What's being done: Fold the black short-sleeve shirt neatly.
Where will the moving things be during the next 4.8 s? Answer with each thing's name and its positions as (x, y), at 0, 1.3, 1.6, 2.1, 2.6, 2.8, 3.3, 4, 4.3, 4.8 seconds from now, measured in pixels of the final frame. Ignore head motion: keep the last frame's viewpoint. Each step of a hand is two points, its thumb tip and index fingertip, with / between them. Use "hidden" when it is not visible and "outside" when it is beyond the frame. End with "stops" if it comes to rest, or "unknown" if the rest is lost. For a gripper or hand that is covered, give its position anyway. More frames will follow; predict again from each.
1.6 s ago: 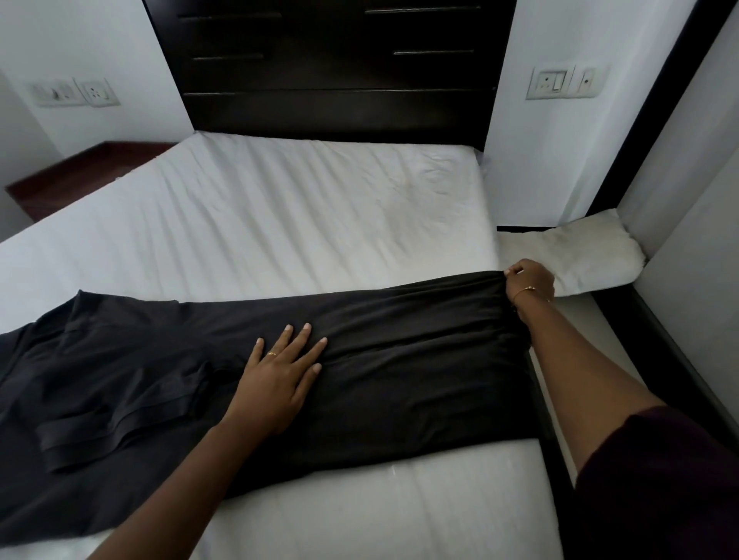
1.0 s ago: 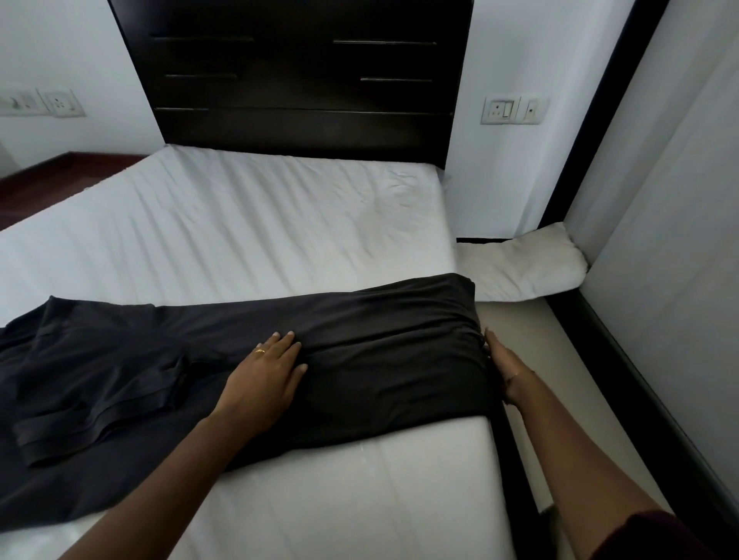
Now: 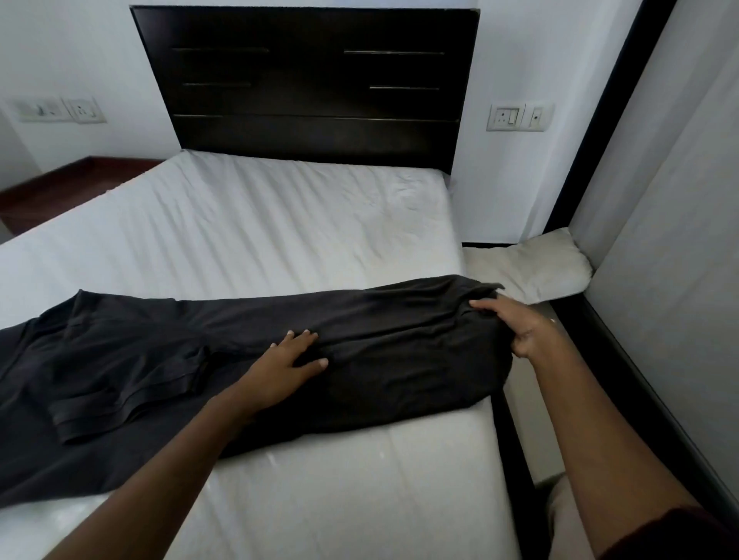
black short-sleeve polo shirt: (237, 369) (194, 389) (189, 394) (199, 393) (195, 389) (192, 387) (191, 387) (204, 392) (201, 391) (206, 386)
left hand: (309, 361)/(303, 334) (282, 342)/(264, 328) (284, 328)/(286, 325) (291, 311)/(294, 326) (285, 300)/(283, 322) (288, 309)/(300, 322) (307, 331)/(282, 317) (282, 296)/(275, 305) (284, 303)/(281, 297) (337, 331)/(320, 307)
right hand: (454, 306)/(450, 304) (323, 303)/(306, 295) (298, 318)/(284, 322) (299, 313)/(311, 306) (318, 300)/(314, 282) (337, 278)/(336, 267) (312, 311)/(318, 306) (383, 282)/(375, 288) (375, 283)/(382, 286) (363, 313)/(394, 317)

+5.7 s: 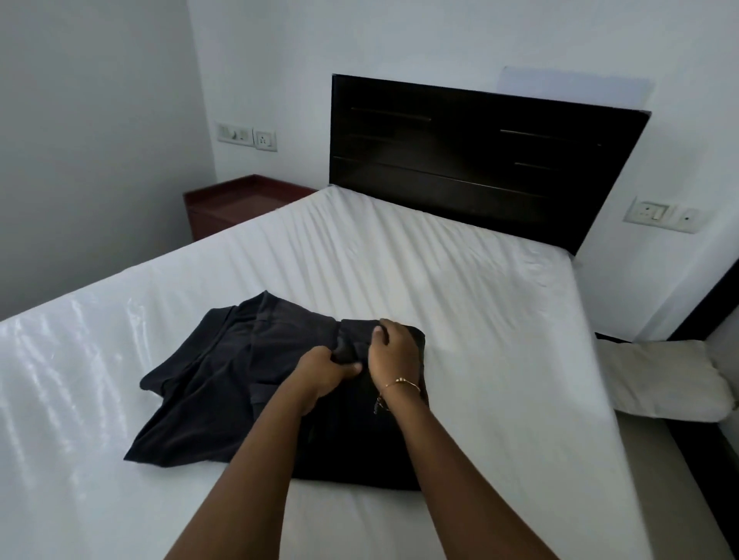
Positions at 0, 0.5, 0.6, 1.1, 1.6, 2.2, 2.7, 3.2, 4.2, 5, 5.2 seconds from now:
black short-sleeve polo shirt: (289, 393) (289, 397) (288, 399) (289, 404) (285, 409) (285, 404) (279, 401) (285, 395) (287, 404) (282, 411) (288, 411)
left hand: (342, 366)/(337, 374) (312, 413)/(318, 387) (316, 424)/(318, 391) (289, 449)/(305, 416) (313, 398)/(298, 383) (418, 471)/(409, 381) (415, 481)/(401, 383) (363, 389)/(327, 358) (203, 382)/(194, 392) (233, 394)/(200, 403) (256, 404)/(217, 418)

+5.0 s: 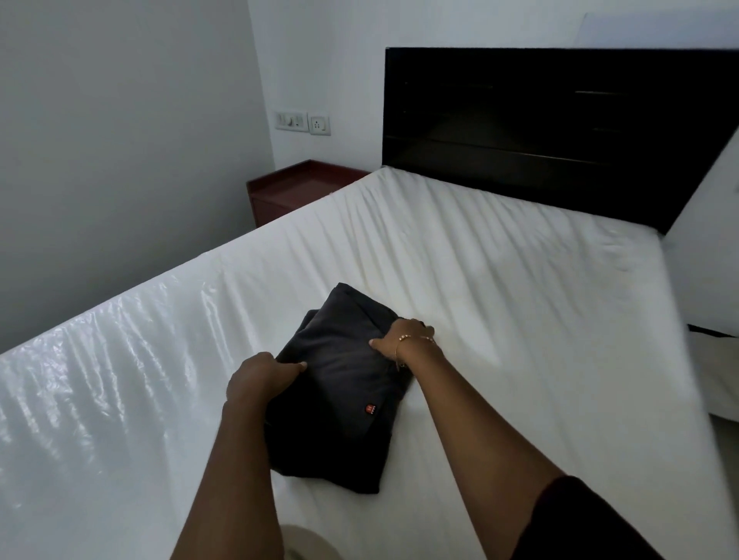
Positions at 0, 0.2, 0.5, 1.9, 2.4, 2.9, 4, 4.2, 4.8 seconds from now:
black short-sleeve polo shirt: (338, 387) (343, 387) (363, 378) (458, 381) (490, 313) (567, 267) outside hidden hidden
left hand: (293, 368)/(265, 375) (314, 379)/(280, 389) (335, 393)/(316, 407) (384, 372)/(401, 337) (444, 287)/(446, 291) (536, 169)/(530, 205) unknown
right hand: (360, 340)/(385, 336) (366, 347)/(396, 332) (308, 480)/(325, 376) (496, 393)/(488, 378) (537, 299)/(535, 295) (611, 238)/(597, 236) outside outside outside

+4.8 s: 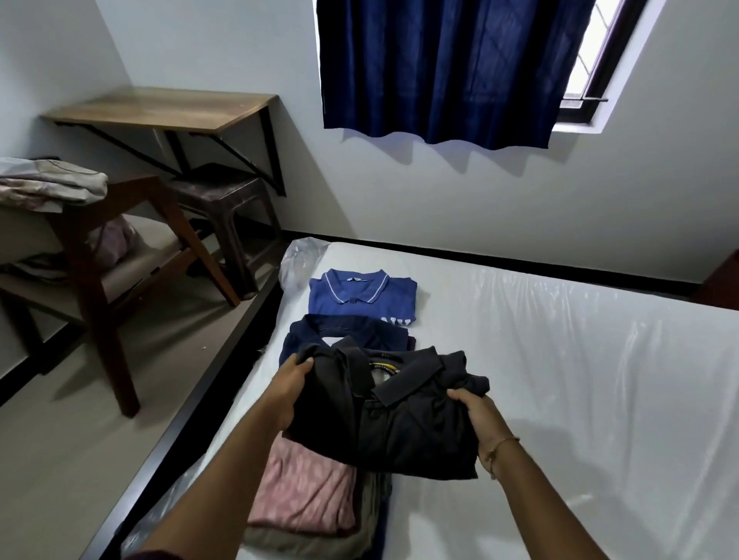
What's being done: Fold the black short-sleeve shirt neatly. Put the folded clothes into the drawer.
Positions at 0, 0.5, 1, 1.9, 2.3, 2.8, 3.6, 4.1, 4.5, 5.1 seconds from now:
black short-sleeve polo shirt: (385, 411) (359, 305) (364, 301) (360, 292) stops
left hand: (302, 357)/(309, 355) (302, 273)/(305, 277) (319, 270)/(318, 279) (301, 257)/(293, 240) (103, 276)/(78, 238) unknown
right hand: (432, 391)/(427, 391) (394, 297)/(400, 297) (398, 299)/(415, 302) (344, 279)/(357, 252) (166, 287)/(167, 241) unknown

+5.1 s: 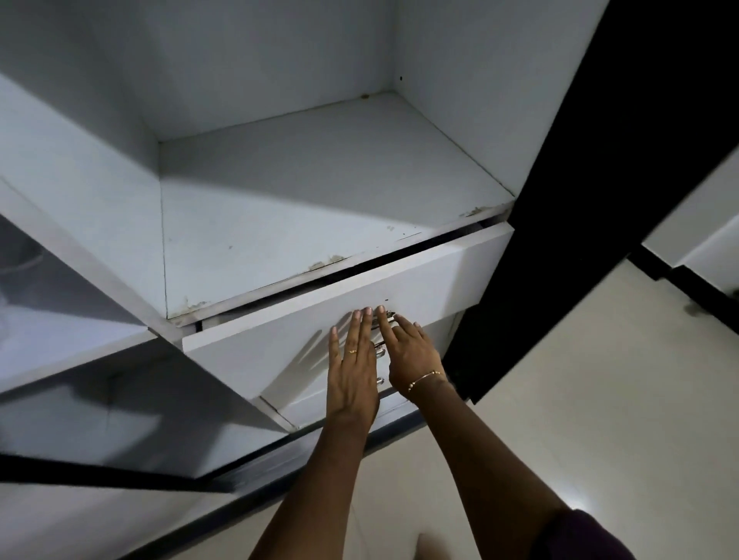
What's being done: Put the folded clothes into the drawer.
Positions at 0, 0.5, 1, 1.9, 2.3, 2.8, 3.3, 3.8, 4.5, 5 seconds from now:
white drawer with metal handle: (374, 344) (384, 388) (395, 391) (412, 396) stops
left hand: (364, 369)/(358, 317) (413, 485)/(432, 436) (430, 536)/(443, 476) outside/(570, 506) outside outside outside unknown

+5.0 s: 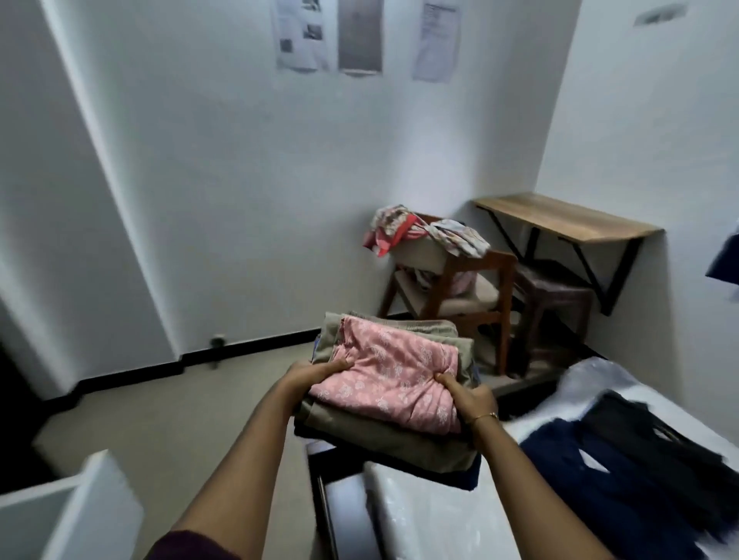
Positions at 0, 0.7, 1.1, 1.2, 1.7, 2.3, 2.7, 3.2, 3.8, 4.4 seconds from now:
stack of folded clothes with pink top piece: (393, 387) outside outside outside outside outside outside outside hidden hidden
white drawer with metal handle: (69, 517) (69, 517) (69, 517) (69, 517) (69, 517) (69, 517) (69, 517) outside outside outside
left hand: (351, 364)/(340, 374) outside outside outside outside outside outside outside outside outside
right hand: (419, 378)/(442, 390) (36, 450)/(94, 432) outside outside outside outside unknown

